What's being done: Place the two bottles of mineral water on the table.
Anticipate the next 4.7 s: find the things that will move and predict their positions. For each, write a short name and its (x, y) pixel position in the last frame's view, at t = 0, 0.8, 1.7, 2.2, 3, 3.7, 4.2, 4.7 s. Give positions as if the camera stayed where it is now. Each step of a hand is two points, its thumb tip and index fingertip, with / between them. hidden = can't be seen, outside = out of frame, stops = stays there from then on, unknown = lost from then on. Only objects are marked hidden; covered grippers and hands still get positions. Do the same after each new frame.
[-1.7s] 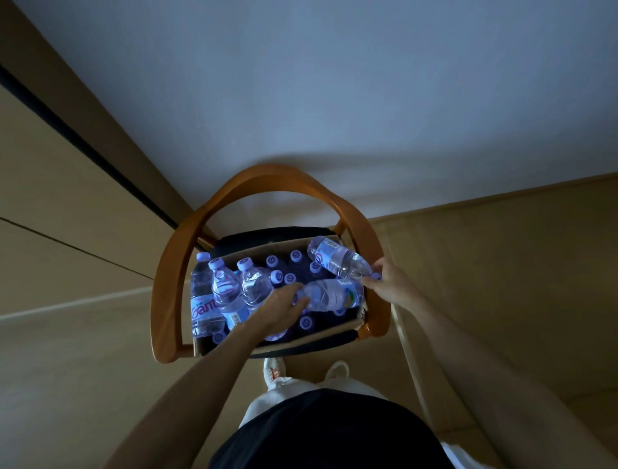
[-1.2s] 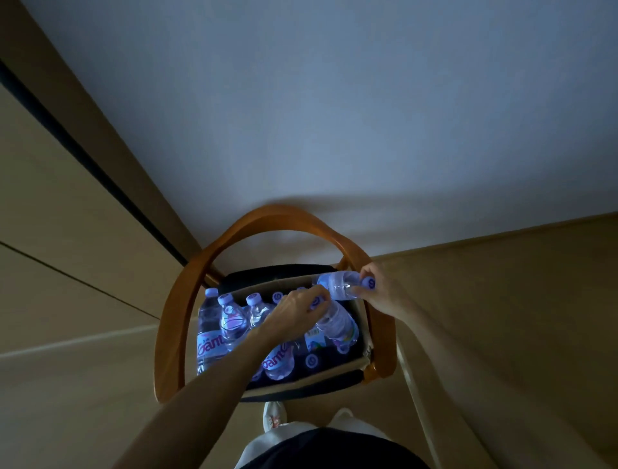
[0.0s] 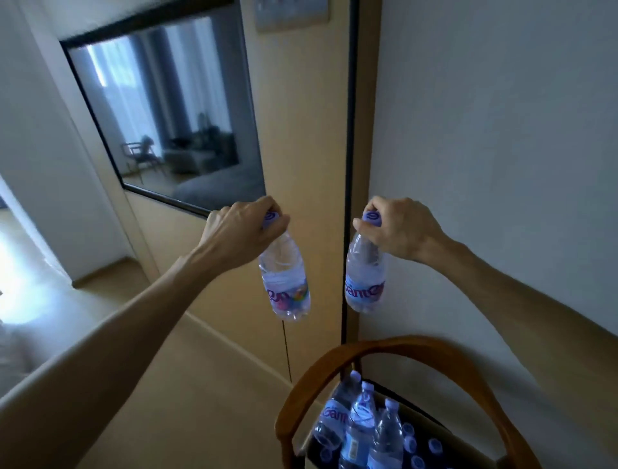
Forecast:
water bottle with colorful label: (284, 273) (14, 219) outside outside outside outside outside outside
water bottle with purple cap: (366, 268) (132, 205) (31, 167) outside outside outside outside outside
left hand: (288, 216)/(274, 219) outside outside outside outside outside outside outside
right hand: (356, 220)/(371, 224) (111, 153)/(128, 157) (2, 130)/(18, 133) outside outside outside outside outside

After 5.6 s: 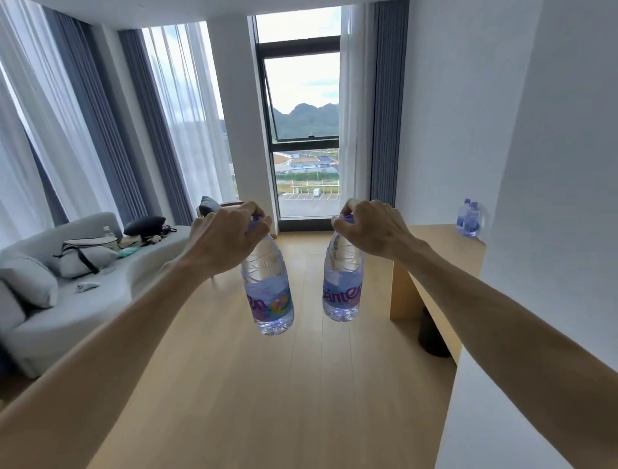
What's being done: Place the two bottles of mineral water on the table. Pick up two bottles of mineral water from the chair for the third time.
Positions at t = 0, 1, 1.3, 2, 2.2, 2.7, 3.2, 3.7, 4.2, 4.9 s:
water bottle with colorful label: (267, 282) (323, 189) (342, 181) (394, 173) (411, 179) (446, 192) (466, 209) (472, 213) (469, 206) hidden
water bottle with purple cap: (343, 273) (361, 190) (374, 186) (416, 178) (430, 184) (459, 193) (475, 209) (477, 214) (476, 210) hidden
left hand: (268, 213)/(260, 219) (327, 161)/(323, 165) (345, 157)/(342, 161) (401, 156)/(398, 159) (418, 163)/(416, 166) (459, 183)/(457, 185) (478, 204)/(479, 206) (483, 209)/(486, 211) (483, 198)/(484, 200) (480, 152)/(485, 155)
right hand: (333, 218)/(345, 220) (362, 169)/(369, 172) (377, 166)/(384, 169) (421, 165)/(426, 168) (437, 172)/(442, 175) (471, 187)/(475, 191) (486, 207)/(492, 210) (485, 213)/(490, 215) (490, 203)/(497, 206) (474, 172)/(477, 176)

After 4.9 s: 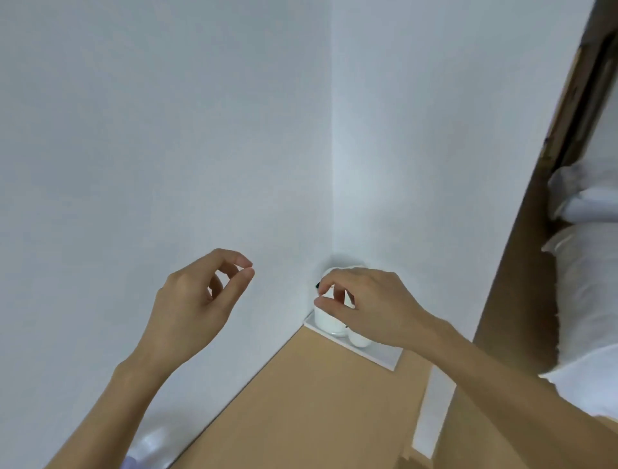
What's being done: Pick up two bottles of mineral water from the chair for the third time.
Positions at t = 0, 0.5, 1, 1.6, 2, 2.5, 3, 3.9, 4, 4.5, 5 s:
left hand: (250, 275)/(249, 272) (615, 207)/(603, 206) outside outside outside (604, 119)/(603, 120) (582, 113)/(582, 114) (566, 113)/(566, 110) (561, 114)/(561, 111) (549, 111)/(548, 109) (544, 112)/(544, 110)
right hand: (319, 299)/(323, 296) outside outside outside outside (609, 150)/(608, 150) (586, 138)/(587, 139) (571, 128)/(571, 126) (568, 128)/(567, 126) (557, 124)/(557, 122) (552, 124)/(552, 122)

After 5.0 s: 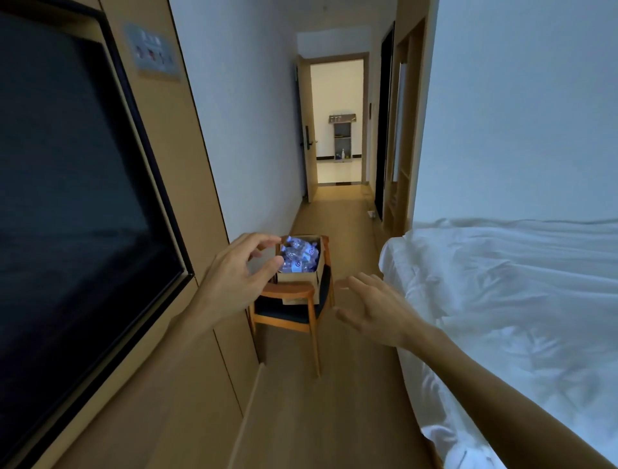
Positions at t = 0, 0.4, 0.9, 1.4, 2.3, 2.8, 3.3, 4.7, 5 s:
water bottle with purple cap and barcode label: hidden hidden (299, 255) (299, 255) (299, 255) (300, 255) (301, 254) (293, 180) (293, 163)
water bottle with purple cap: hidden hidden (303, 247) (303, 247) (303, 247) (303, 247) (303, 240) (286, 183) (280, 165)
left hand: (279, 258)/(280, 239) (292, 215)/(293, 207) (295, 189)/(296, 184) (295, 189)/(294, 186) (274, 230)/(274, 230) (286, 247)/(281, 253) (287, 248)/(283, 253) (277, 175)/(274, 177) (272, 151)/(267, 155)
right hand: (332, 309)/(333, 286) (331, 251)/(330, 241) (321, 214)/(322, 209) (317, 203)/(316, 201) (287, 225)/(285, 227) (289, 238)/(287, 240) (291, 230)/(292, 229) (275, 174)/(275, 174) (261, 154)/(261, 156)

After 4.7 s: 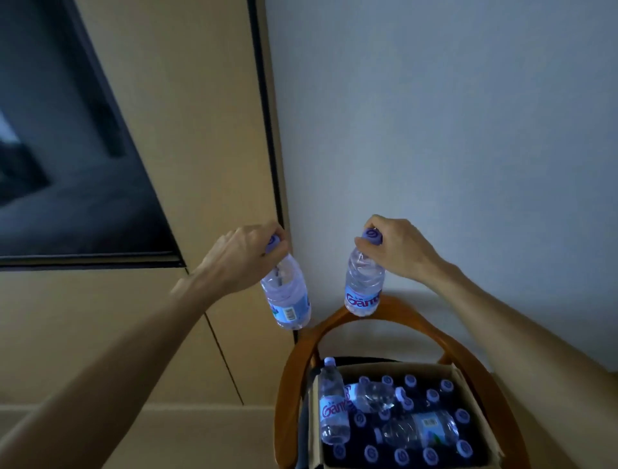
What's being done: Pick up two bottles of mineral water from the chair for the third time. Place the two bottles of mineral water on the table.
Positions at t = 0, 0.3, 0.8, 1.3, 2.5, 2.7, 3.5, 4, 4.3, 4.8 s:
water bottle with purple cap and barcode label: (285, 288) (104, 250) outside outside outside outside outside outside outside hidden
water bottle with purple cap: (365, 278) (229, 227) outside outside outside outside outside outside outside outside
left hand: (282, 243)/(280, 243) (98, 184)/(94, 186) outside outside outside outside outside unknown
right hand: (359, 239)/(370, 240) (218, 177)/(232, 180) outside outside outside outside outside outside outside outside

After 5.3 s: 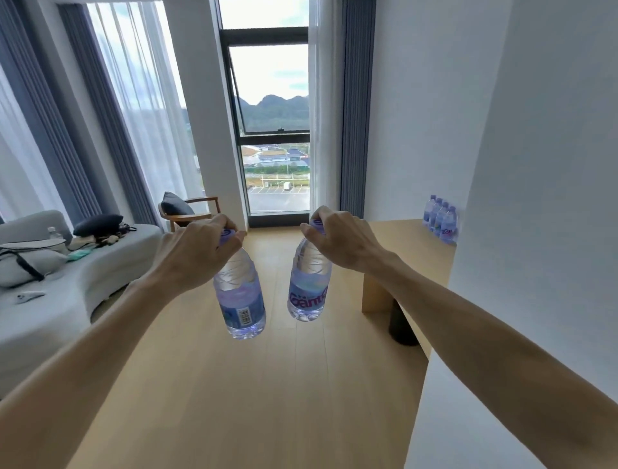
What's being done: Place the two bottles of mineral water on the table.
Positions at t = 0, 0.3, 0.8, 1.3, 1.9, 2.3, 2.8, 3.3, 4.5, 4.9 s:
water bottle with purple cap and barcode label: (238, 289) (261, 247) (288, 204) (313, 194) (354, 182) (385, 184) (418, 197) (440, 210) (453, 220) (453, 218)
water bottle with purple cap: (310, 276) (319, 243) (330, 205) (345, 195) (380, 186) (410, 190) (439, 202) (454, 213) (459, 223) (460, 223)
left hand: (243, 230)/(230, 235) (261, 200)/(253, 204) (290, 174)/(283, 177) (315, 172)/(312, 175) (359, 166)/(357, 169) (393, 173)/(391, 175) (429, 190)/(428, 193) (454, 206)/(455, 208) (464, 217)/(467, 218) (462, 213)/(467, 213)
right hand: (303, 225)/(313, 224) (313, 204)/(321, 207) (326, 182)/(332, 185) (345, 178)/(350, 180) (386, 173)/(391, 176) (419, 179)/(423, 182) (450, 195)/(453, 199) (468, 207)/(470, 211) (467, 221)/(470, 221) (468, 216)/(478, 218)

